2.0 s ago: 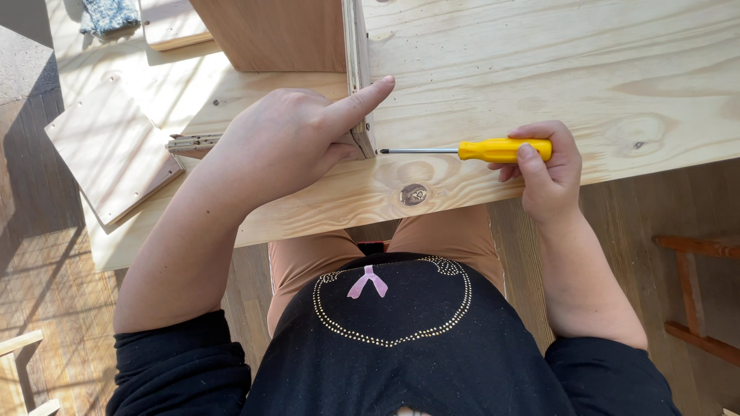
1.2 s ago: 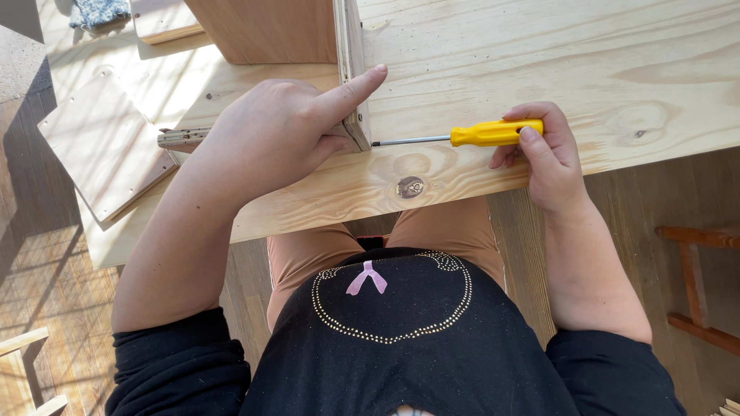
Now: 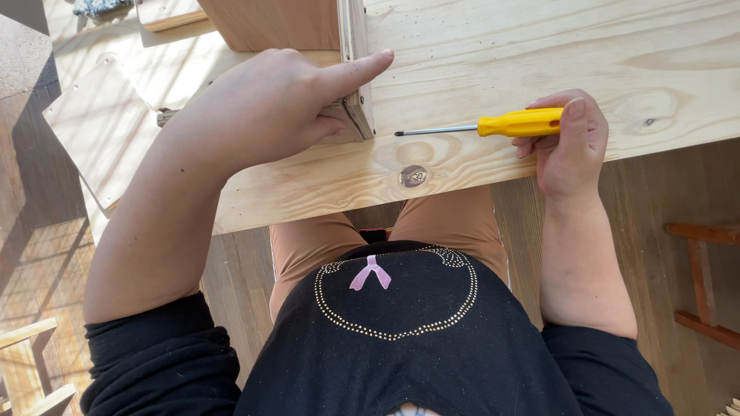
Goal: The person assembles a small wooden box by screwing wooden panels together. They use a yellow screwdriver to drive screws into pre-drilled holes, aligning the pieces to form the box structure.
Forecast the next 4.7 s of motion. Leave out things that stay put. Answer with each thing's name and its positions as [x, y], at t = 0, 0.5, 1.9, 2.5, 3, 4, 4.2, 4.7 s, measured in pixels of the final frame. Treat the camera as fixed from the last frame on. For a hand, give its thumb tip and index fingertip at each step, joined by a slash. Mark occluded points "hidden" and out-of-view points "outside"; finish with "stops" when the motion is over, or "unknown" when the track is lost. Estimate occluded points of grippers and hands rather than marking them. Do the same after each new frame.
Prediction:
yellow-handled screwdriver: [488, 126] [458, 93] [447, 85] [447, 85] [447, 85] [447, 85] [465, 73] [471, 88]
small metal screw: hidden hidden hidden [425, 109] [396, 120] [384, 120] stops
left hand: [331, 120]/[385, 58] [335, 121]/[386, 56] [339, 120]/[390, 67] [350, 123]/[392, 64] [349, 122]/[387, 63] [337, 115]/[390, 57] stops
right hand: [576, 101]/[537, 113] [492, 124]/[495, 92] outside [414, 122]/[408, 97] [393, 121]/[401, 103] [400, 117]/[401, 95] [452, 96]/[476, 58] [500, 101]/[499, 74]

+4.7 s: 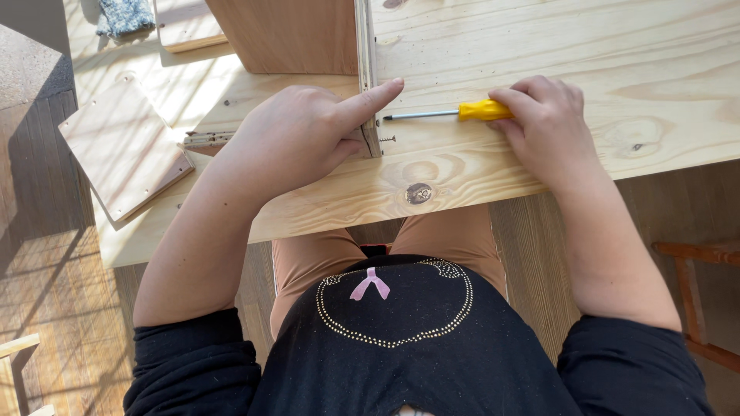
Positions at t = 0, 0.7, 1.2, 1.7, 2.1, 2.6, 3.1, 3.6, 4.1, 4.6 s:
yellow-handled screwdriver: [467, 111] [492, 143] [488, 142] [488, 141] [488, 145] [489, 145] [490, 144] [487, 145] [487, 138] [489, 137]
left hand: [347, 135]/[394, 86] [354, 145]/[393, 87] [357, 147]/[393, 87] [355, 146]/[393, 87] [354, 147]/[392, 87] [352, 146]/[392, 87] [354, 147]/[392, 87] [354, 147]/[392, 87] [349, 142]/[393, 86] [349, 142]/[391, 87]
right hand: [494, 123]/[493, 99] [528, 145]/[532, 128] [523, 145]/[527, 126] [524, 146]/[527, 127] [525, 150]/[527, 132] [525, 150]/[528, 131] [526, 149]/[529, 130] [524, 149]/[526, 132] [523, 142]/[523, 121] [524, 143]/[525, 121]

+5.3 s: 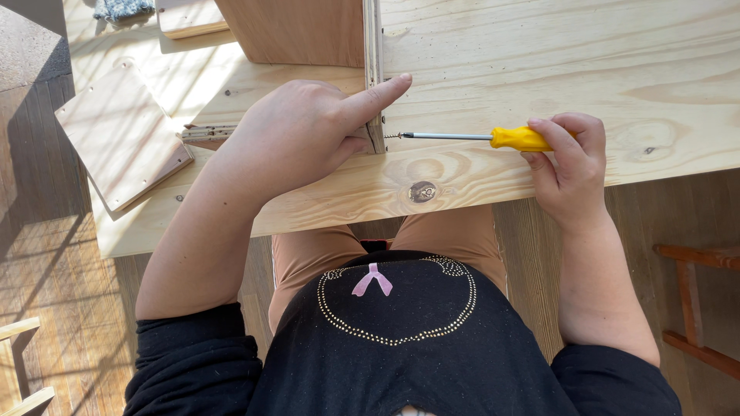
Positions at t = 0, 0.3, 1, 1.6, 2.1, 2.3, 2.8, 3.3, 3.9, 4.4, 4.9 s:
yellow-handled screwdriver: [495, 138] [497, 138] [494, 126] [494, 117] [505, 116] [501, 112] [501, 113] [495, 120] stops
small metal screw: [392, 136] [392, 136] [391, 135] [386, 137] [383, 138] stops
left hand: [350, 131]/[403, 80] [351, 133]/[400, 81] [346, 131]/[400, 80] [354, 132]/[399, 79] [357, 119]/[403, 77] [356, 116]/[403, 78] [357, 121]/[402, 76] [351, 122]/[401, 78] [348, 122]/[402, 78] [349, 124]/[401, 80] [354, 123]/[403, 79]
right hand: [533, 144]/[535, 122] [533, 143]/[536, 121] [529, 132]/[534, 105] [578, 93]/[555, 93] [562, 103]/[583, 54] [558, 108]/[561, 78] [590, 109]/[567, 73] [561, 108]/[560, 86] [561, 113]/[552, 110] [580, 111]/[618, 65] [555, 120]/[555, 93]

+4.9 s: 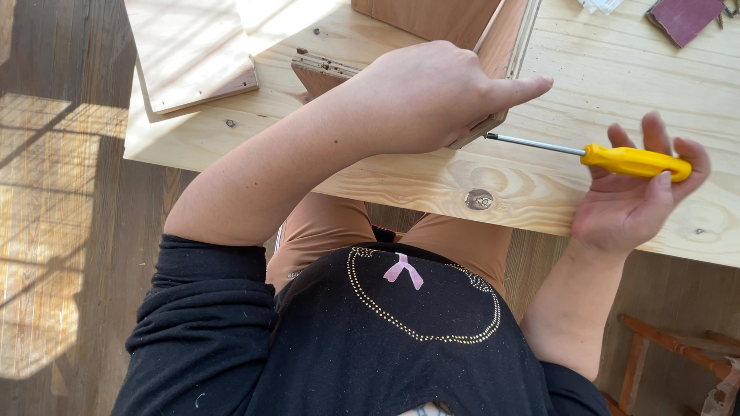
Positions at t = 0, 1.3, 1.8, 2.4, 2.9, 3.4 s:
yellow-handled screwdriver: [590, 154] [587, 160] [587, 153] [586, 166] [593, 159] [577, 164]
right hand: [656, 175]/[667, 149] [666, 175]/[669, 157] [660, 172]/[671, 154] [680, 189]/[675, 168] [598, 172]/[652, 151] [591, 170]/[596, 189]

